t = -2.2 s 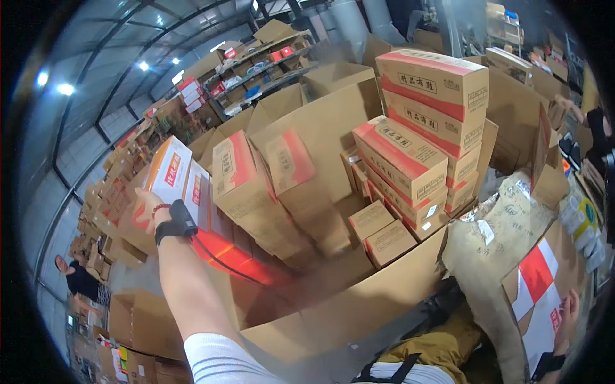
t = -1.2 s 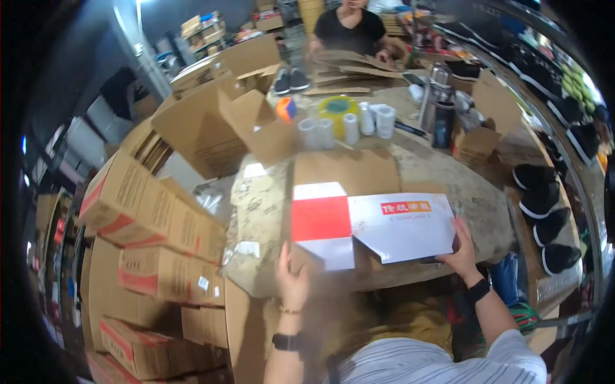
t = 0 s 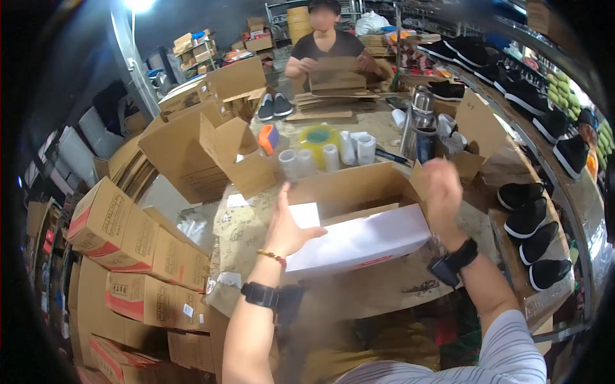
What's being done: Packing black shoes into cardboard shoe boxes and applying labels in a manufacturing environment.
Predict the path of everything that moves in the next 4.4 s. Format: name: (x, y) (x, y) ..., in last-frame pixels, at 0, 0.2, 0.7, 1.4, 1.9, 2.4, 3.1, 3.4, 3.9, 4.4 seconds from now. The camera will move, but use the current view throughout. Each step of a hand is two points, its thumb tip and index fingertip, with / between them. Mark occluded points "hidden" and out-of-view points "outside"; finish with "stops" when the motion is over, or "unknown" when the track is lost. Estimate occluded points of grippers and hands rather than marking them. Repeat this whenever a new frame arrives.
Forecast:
orange, white and red shoe box: (351, 226) (352, 232) (357, 238) (367, 258) (371, 258) (364, 243) (349, 233) (349, 233) (325, 219) (341, 225)
black slip-on shoe with white sole edge: (551, 125) (551, 125) (551, 125) (558, 120) (562, 151) (511, 174) (402, 198) (396, 188) (373, 210) (377, 204)
black slip-on shoe with white sole edge: (571, 156) (571, 156) (571, 156) (571, 156) (580, 184) (547, 193) (455, 245) (356, 244) (329, 287) (337, 236)
left hand: (321, 229)/(289, 184) (309, 233)/(295, 192) (306, 223)/(299, 198) (342, 258)/(338, 249) (343, 258)/(338, 250) (349, 260)/(351, 246) (344, 239)/(347, 216) (332, 257)/(329, 232) (339, 267)/(342, 236) (332, 269)/(340, 257)
right hand: (415, 188)/(414, 180) (392, 209)/(398, 180) (398, 203)/(403, 190) (537, 129)/(543, 126) (563, 130)/(572, 125) (532, 151)/(536, 163) (449, 241)/(444, 242) (395, 242)/(401, 239) (370, 271)/(368, 265) (350, 242)/(336, 231)

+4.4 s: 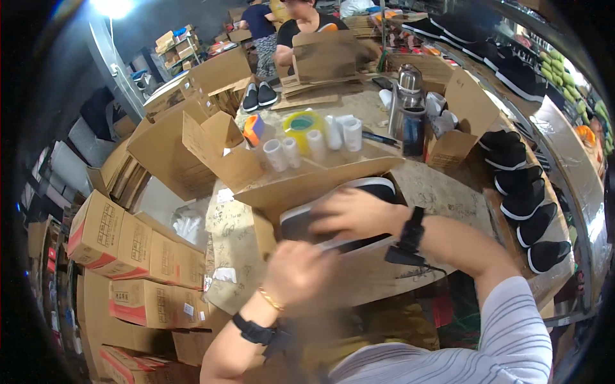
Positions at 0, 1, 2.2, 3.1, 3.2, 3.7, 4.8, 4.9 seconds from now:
orange, white and red shoe box: (322, 216) (320, 221) (357, 238) hidden hidden hidden hidden hidden
black slip-on shoe with white sole edge: (360, 190) (324, 207) hidden hidden hidden hidden hidden hidden
black slip-on shoe with white sole edge: (322, 226) (332, 240) hidden hidden hidden hidden hidden hidden
left hand: (319, 260)/(325, 248) (278, 225)/(252, 205) (315, 272)/(284, 241) unknown
right hand: (336, 231)/(320, 221) (375, 196)/(377, 179) (412, 251)/(406, 227) (274, 280)/(256, 246) (278, 276)/(262, 244) (300, 260)/(288, 239) (331, 246)/(323, 232) (334, 243)/(326, 228)

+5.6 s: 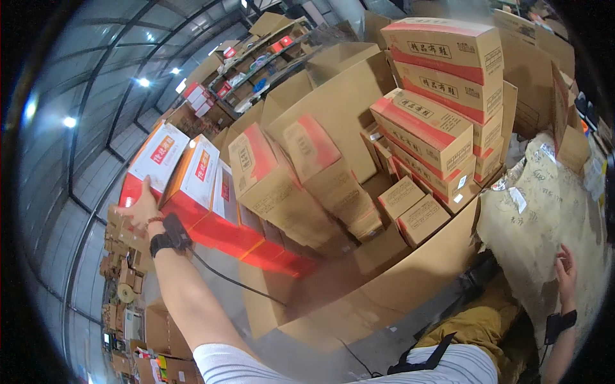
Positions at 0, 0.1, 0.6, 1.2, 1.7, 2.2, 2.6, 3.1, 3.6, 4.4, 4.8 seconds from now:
orange, white and red shoe box: (154, 165) (149, 160) (161, 162) (195, 170) hidden hidden hidden hidden hidden hidden hidden
left hand: (149, 176)/(115, 206) (144, 171)/(113, 205) (161, 173)/(122, 188) (314, 131)/(296, 99) outside outside (548, 351)/(552, 359) (575, 309)/(579, 310) (569, 317)/(573, 319) (556, 340)/(560, 342) (537, 341)/(544, 342)
right hand: (559, 261)/(562, 244) (557, 261)/(560, 244) (557, 265)/(560, 250) (547, 293)/(555, 274) outside outside unknown

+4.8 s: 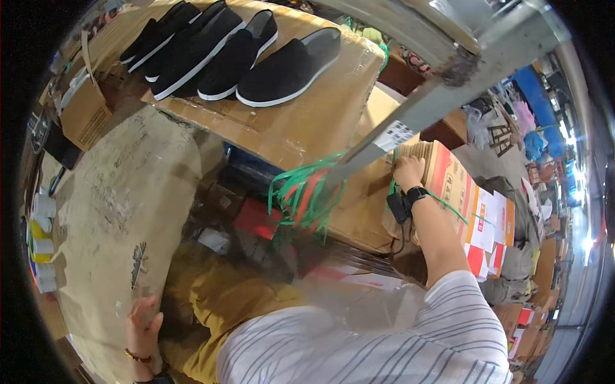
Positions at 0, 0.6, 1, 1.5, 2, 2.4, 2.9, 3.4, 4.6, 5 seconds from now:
bundle of flat brown box blanks: (434, 192) (427, 197) (437, 194) (436, 196) (428, 203) stops
small stack of flat brown box blanks: hidden hidden hidden hidden (479, 234) (530, 239) (118, 259) (92, 295) (90, 283) (88, 284)
green plastic strap: (432, 196) (412, 189) (441, 161) stops
left hand: (158, 318)/(152, 301) (157, 312)/(151, 294) (181, 315)/(178, 294) (198, 316)/(195, 295) (183, 312)/(180, 293) (293, 303)/(286, 237) (139, 325)/(125, 298) (106, 351)/(104, 347) (131, 358)/(115, 352) (147, 331)/(136, 315)
right hand: (393, 166)/(401, 166) (440, 54)/(444, 59) (438, 213)/(449, 205) (436, 206)/(437, 191) (520, 230)/(529, 221) (582, 260)/(600, 241) unknown

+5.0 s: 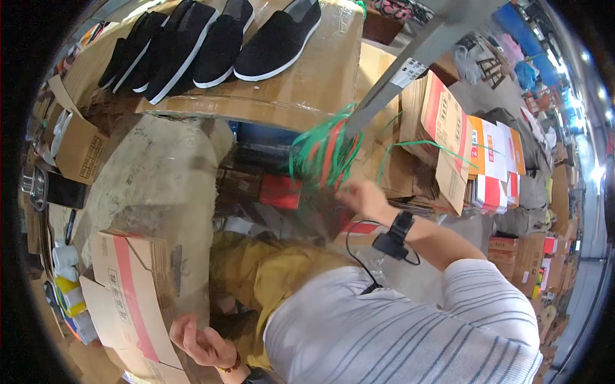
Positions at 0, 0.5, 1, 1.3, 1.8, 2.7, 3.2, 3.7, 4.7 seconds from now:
green plastic strap: (413, 144) (393, 184) (438, 181) (450, 141) (465, 164) (480, 168) hidden hidden hidden
left hand: (204, 331)/(190, 318) (238, 288)/(233, 273) (260, 274)/(256, 254) (270, 277)/(269, 258) (250, 287)/(246, 273) (243, 289)/(238, 275) (247, 292)/(240, 276) (222, 320)/(215, 308) (234, 346)/(227, 335)
right hand: (341, 197)/(345, 191) (314, 220)/(316, 220) (461, 139)/(458, 137) (475, 108)/(458, 104) (453, 174)/(467, 165) (525, 168)/(523, 169) (417, 218)/(413, 224) (353, 218)/(354, 223) (262, 231)/(260, 229)

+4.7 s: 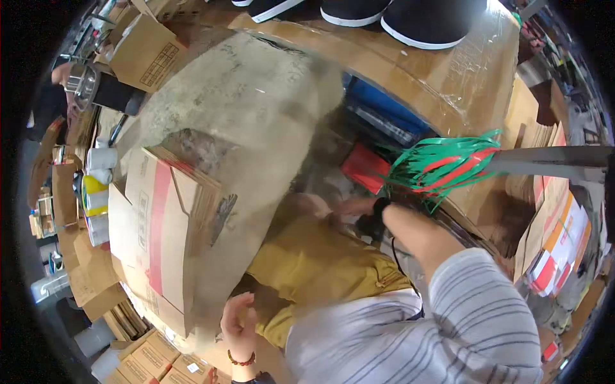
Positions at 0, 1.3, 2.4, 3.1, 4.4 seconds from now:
brown shoe box with red stripe: hidden (130, 276) (117, 237) (133, 233) (84, 308)
black slip-on shoe with dark tread: outside outside outside outside (120, 179)
black slip-on shoe with dark tread: outside outside outside outside (86, 141)
left hand: (251, 310)/(249, 298) (175, 326)/(152, 324) (117, 281)/(93, 275) (127, 283)/(105, 268) (101, 306)/(76, 290)
right hand: (332, 200)/(330, 196) (157, 261)/(120, 252) (88, 165)/(79, 143) (191, 30)/(197, 11) (68, 186)/(75, 178)

